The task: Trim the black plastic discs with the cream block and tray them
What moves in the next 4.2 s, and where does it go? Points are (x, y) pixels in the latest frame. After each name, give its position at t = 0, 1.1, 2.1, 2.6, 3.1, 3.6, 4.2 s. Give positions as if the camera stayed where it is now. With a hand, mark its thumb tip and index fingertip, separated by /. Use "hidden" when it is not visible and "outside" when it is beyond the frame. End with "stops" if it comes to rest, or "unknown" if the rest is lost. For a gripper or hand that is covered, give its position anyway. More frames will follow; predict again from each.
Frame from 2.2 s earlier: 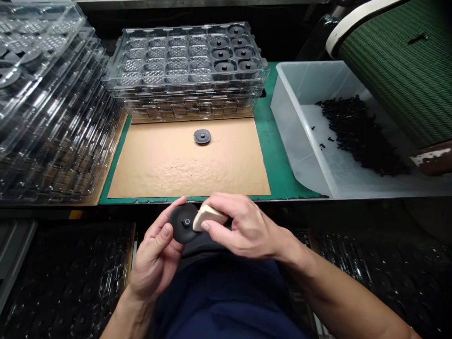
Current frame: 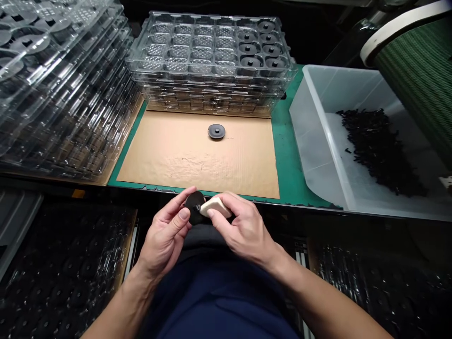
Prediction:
black plastic disc: (196, 207) (198, 230) (196, 207) (191, 204) (197, 235) (198, 209) (201, 210)
cream block: (214, 207) (198, 227) (212, 203) (211, 200) (200, 223) (217, 231) (224, 236)
left hand: (191, 206)/(192, 188) (193, 208)/(208, 215) (187, 203)/(190, 189) (190, 212)/(182, 186) (193, 216)/(202, 215) (204, 204)/(203, 190) (220, 200)/(206, 196)
right hand: (212, 210)/(213, 218) (205, 228)/(193, 223) (210, 206)/(214, 214) (211, 202)/(216, 211) (205, 219)/(198, 219) (215, 213)/(215, 227) (216, 212)/(218, 232)

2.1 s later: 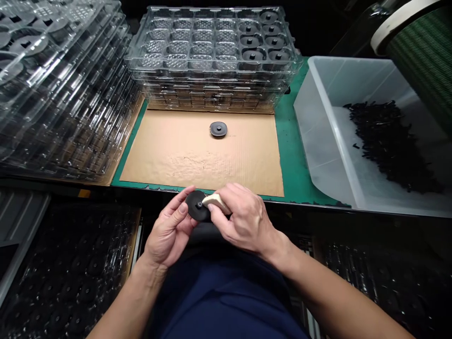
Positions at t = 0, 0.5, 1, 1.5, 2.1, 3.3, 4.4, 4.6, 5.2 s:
black plastic disc: (198, 205) (194, 203) (200, 234) (201, 207) (204, 209) (231, 15) (247, 17) stops
black plastic disc: (218, 129) (218, 129) (218, 129) (218, 129) (218, 129) (218, 129) (218, 129) (221, 128) (201, 207)
cream block: (215, 202) (214, 199) (203, 222) (221, 230) (227, 235) hidden hidden (249, 180) (217, 222)
left hand: (189, 202)/(193, 188) (193, 212)/(185, 185) (195, 215)/(205, 214) (207, 203)/(206, 188) (223, 199)/(209, 195) outside (237, 106)/(238, 96) (227, 134)/(233, 121) (190, 195)/(203, 193)
right hand: (213, 205)/(218, 213) (214, 201)/(219, 210) (208, 218)/(201, 218) (218, 212)/(218, 226) (219, 211)/(222, 231) unknown

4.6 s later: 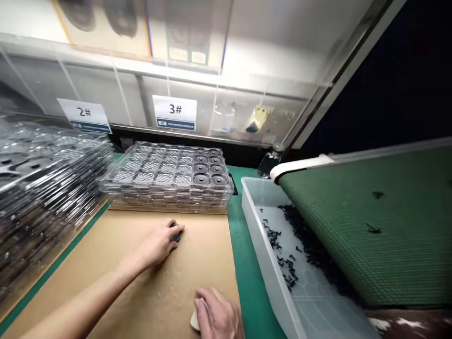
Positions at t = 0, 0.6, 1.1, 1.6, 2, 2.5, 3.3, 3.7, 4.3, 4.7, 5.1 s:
black plastic disc: (177, 234) outside outside outside outside outside outside outside outside outside outside
cream block: (197, 318) outside outside outside outside outside outside outside outside outside outside
left hand: (179, 246)/(187, 229) outside outside outside outside outside outside outside outside outside outside
right hand: (201, 299)/(196, 293) outside outside outside outside outside outside outside outside outside outside

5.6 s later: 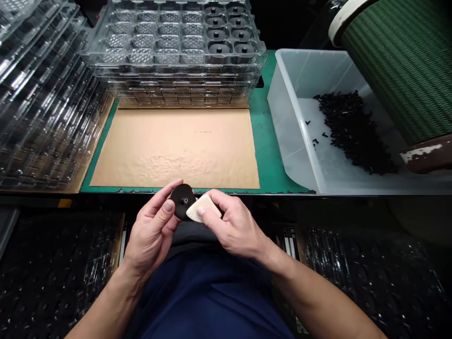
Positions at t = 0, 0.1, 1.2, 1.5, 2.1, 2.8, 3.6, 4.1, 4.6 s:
black plastic disc: (183, 202) (184, 199) (189, 223) (185, 194) (183, 194) (186, 200) (184, 204) (193, 221) (189, 206)
cream block: (203, 208) (204, 205) (188, 220) (201, 202) (201, 201) (201, 200) (205, 199) (198, 211) (206, 199)
left hand: (176, 195)/(180, 180) (177, 196)/(181, 180) (188, 198)/(199, 210) (182, 196)/(181, 179) (181, 201)/(177, 181) (188, 208)/(180, 182) (177, 201)/(181, 182) (187, 204)/(196, 216) (182, 203)/(189, 191)
right hand: (201, 203)/(206, 212) (202, 202)/(207, 212) (195, 214)/(187, 211) (199, 199)/(206, 209) (198, 200)/(206, 209) (197, 201)/(204, 209) (203, 201)/(203, 208) (202, 210)/(196, 210) (202, 205)/(205, 210)

